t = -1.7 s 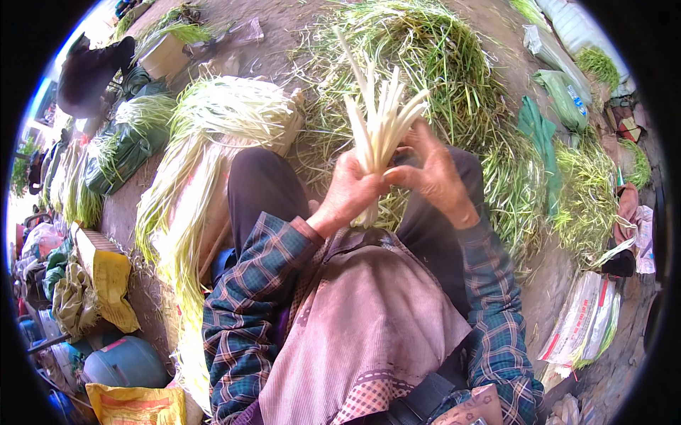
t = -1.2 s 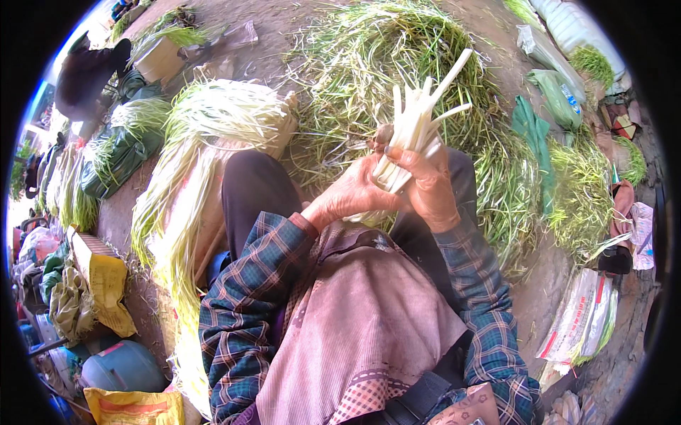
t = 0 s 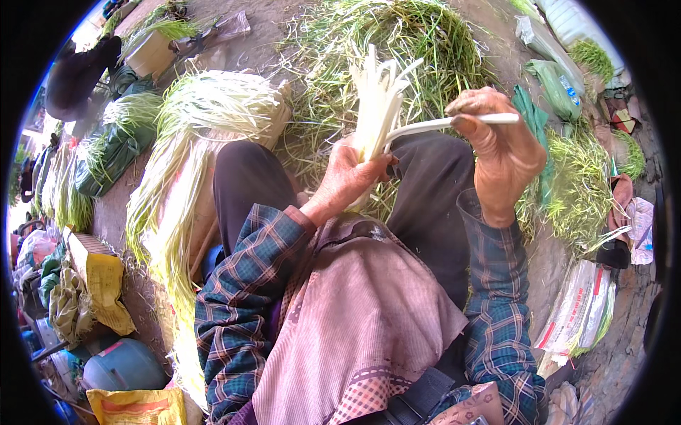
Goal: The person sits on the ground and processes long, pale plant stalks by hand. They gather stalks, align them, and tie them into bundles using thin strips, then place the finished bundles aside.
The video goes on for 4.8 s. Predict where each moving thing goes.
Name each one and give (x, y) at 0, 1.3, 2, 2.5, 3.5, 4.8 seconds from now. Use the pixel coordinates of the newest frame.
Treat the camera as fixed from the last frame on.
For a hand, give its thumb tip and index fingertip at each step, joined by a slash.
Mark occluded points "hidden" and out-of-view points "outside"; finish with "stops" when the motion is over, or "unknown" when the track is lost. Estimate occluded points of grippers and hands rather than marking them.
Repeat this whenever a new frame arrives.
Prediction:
bundle of pale peeled stalks: (372, 127) (304, 120) (343, 124) (332, 126) (366, 141) (371, 146)
single long pale stalk: (436, 124) (467, 84) (388, 140) (422, 152) hidden hidden
left hand: (396, 163)/(394, 154) (329, 115)/(327, 115) (373, 149)/(375, 136) (363, 136)/(369, 132) (396, 166)/(396, 160) (394, 171)/(393, 158)
right hand: (468, 113)/(468, 97) (549, 35)/(546, 12) (394, 106)/(390, 93) (434, 107)/(433, 87) (384, 122)/(381, 89) (400, 139)/(402, 122)

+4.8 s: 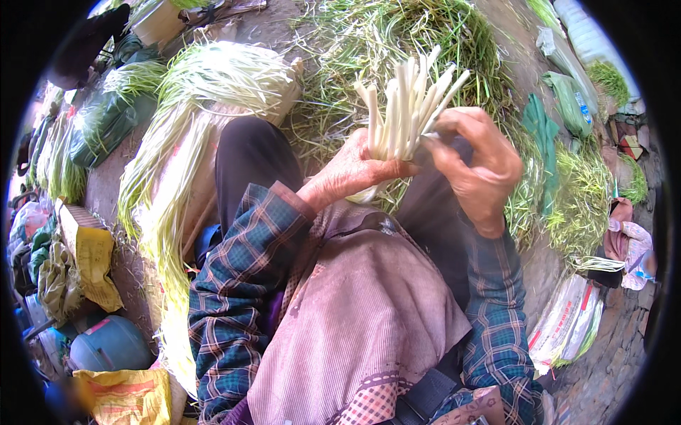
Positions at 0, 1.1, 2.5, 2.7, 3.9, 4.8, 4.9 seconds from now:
bundle of pale peeled stalks: (396, 138) (431, 156) hidden (80, 162) (175, 180) stops
left hand: (418, 168)/(417, 153) (431, 205)/(438, 156) unknown
right hand: (432, 136)/(440, 119) (403, 143)/(409, 104) (428, 138)/(423, 124) (411, 154)/(406, 137) (385, 197)/(375, 175) (387, 201)/(380, 179) (388, 202)/(381, 179)

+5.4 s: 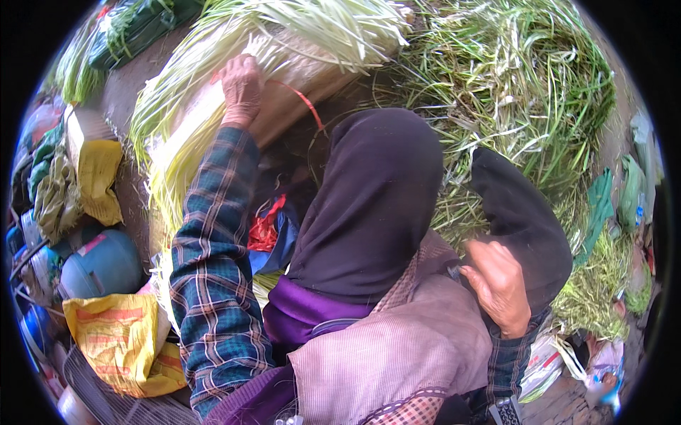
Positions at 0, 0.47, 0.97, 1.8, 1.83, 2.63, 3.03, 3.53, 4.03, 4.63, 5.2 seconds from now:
bundle of pale peeled stalks: (215, 106) (212, 82) hidden hidden hidden hidden hidden hidden hidden hidden hidden
left hand: (256, 67)/(253, 64) (260, 53)/(249, 52) (495, 166)/(498, 150) (471, 223)/(481, 205) (470, 223)/(480, 205) (465, 226)/(485, 214) (463, 232)/(487, 218) (465, 230)/(486, 215) (467, 234)/(484, 223) (465, 227)/(478, 217) (467, 226)/(472, 212)
right hand: (466, 272)/(471, 247) (443, 271)/(453, 252) (531, 263)/(538, 259) (456, 233)/(465, 222) (460, 236)/(468, 224) (438, 230)/(461, 220) (422, 273)/(424, 262) unknown

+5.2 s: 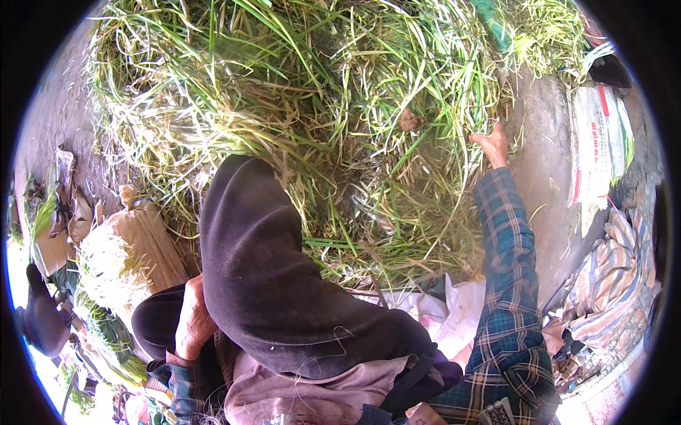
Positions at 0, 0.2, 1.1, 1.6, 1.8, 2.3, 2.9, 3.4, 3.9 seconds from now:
bunch of leafy green stalks: (466, 98) (466, 95) (419, 102) (368, 78) (361, 110) (361, 110) (361, 110) hidden hidden
bunch of leafy green stalks: hidden hidden hidden hidden hidden (472, 107) (470, 109) (373, 109) (378, 87)
right hand: (472, 137)/(494, 124) (475, 137)/(480, 126) (389, 168)/(401, 156) (373, 161)/(378, 133) (374, 168)/(375, 157) (467, 152)/(487, 149) (469, 152)/(470, 146) (371, 212)/(378, 197) (369, 178)/(379, 155)

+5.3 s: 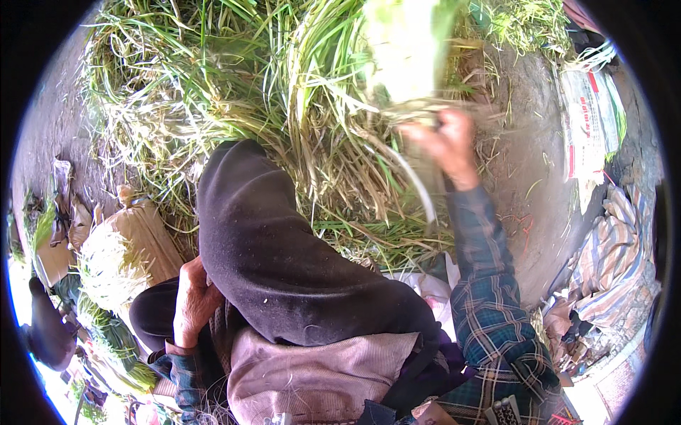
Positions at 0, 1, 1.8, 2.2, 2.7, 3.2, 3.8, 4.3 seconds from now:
bunch of leafy green stalks: (410, 64) (353, 93) (353, 93) (353, 93) (353, 93) hidden hidden hidden
single leafy green stalk: hidden hidden (388, 101) (394, 101) (408, 89) (407, 177) (334, 275) (314, 188)
left hand: (229, 277)/(230, 259) (228, 281)/(228, 251) (230, 286)/(221, 262) (226, 287)/(218, 265) (223, 286)/(214, 264) (257, 328)/(255, 301) (332, 295)/(332, 259) (299, 275)/(278, 252)
right hand: (407, 124)/(410, 118) (446, 115)/(443, 111) (382, 132)/(386, 125) (391, 120)/(394, 116) (417, 110)/(417, 102) (417, 225)/(408, 210) (379, 331)/(362, 286) (377, 165)/(372, 159)

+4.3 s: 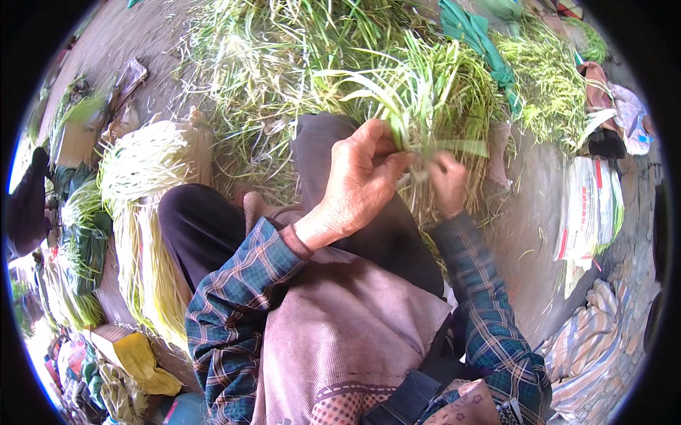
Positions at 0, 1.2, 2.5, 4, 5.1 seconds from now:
single leafy green stalk: (402, 143) (394, 112) (335, 151) (382, 147) (380, 144)
single leafy green stalk: hidden hidden hidden (433, 161) (405, 140)
left hand: (407, 155)/(403, 137) (411, 146)/(402, 127) (316, 88)/(342, 89) (415, 142)/(417, 133) (403, 148)/(400, 128)
right hand: (430, 162)/(427, 158) (402, 95)/(393, 85) (430, 222)/(436, 224) (432, 198)/(443, 201) (419, 128)/(410, 123)

